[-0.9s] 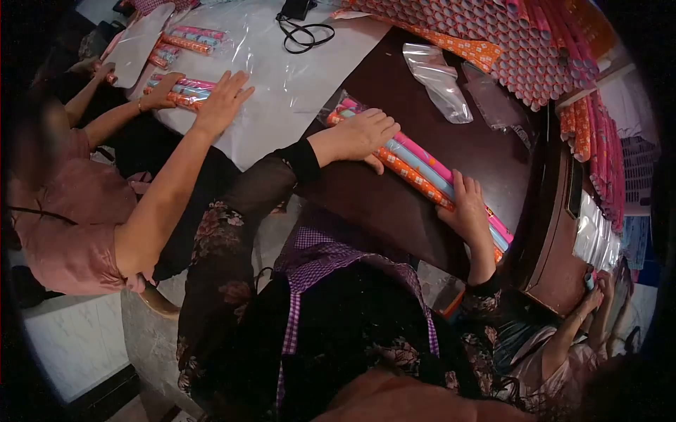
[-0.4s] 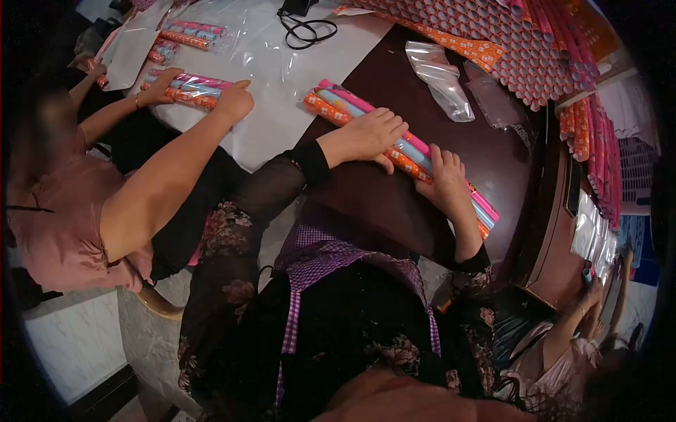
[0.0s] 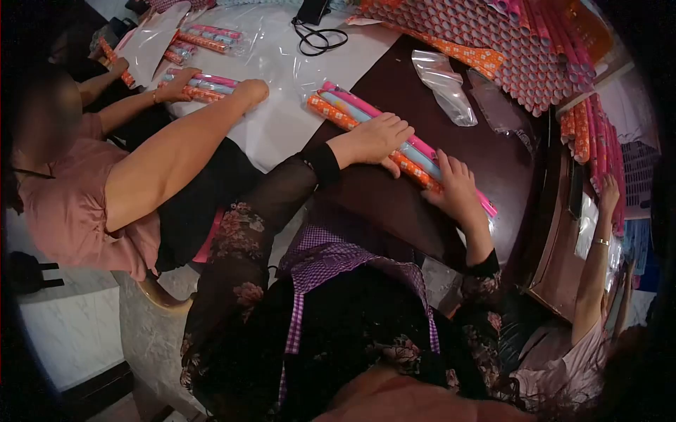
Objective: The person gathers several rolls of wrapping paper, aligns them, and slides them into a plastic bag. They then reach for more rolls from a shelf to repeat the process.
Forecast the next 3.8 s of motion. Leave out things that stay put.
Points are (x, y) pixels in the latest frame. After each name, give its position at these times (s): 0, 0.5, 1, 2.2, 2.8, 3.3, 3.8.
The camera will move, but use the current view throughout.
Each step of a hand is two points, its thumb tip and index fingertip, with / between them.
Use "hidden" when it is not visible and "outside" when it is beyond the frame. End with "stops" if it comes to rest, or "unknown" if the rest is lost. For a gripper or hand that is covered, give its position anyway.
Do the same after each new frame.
bundle of three wrapping paper rolls: (410, 156) (413, 172) (402, 159) (402, 162) (396, 151) (367, 121) (365, 122)
clear plastic sleeve bag: (349, 112) (368, 130) (364, 123) (374, 133) (377, 134) (359, 117) (363, 120)
left hand: (396, 175)/(411, 131) (382, 179)/(407, 133) (386, 181)/(405, 135) (382, 185)/(407, 137) (400, 188)/(420, 142) (406, 185)/(425, 139) (376, 166)/(407, 118)
right hand: (430, 191)/(441, 151) (460, 247)/(478, 207) (449, 228)/(465, 187) (451, 252)/(472, 208) (455, 232)/(479, 197) (432, 196)/(452, 155) (427, 199)/(445, 159)

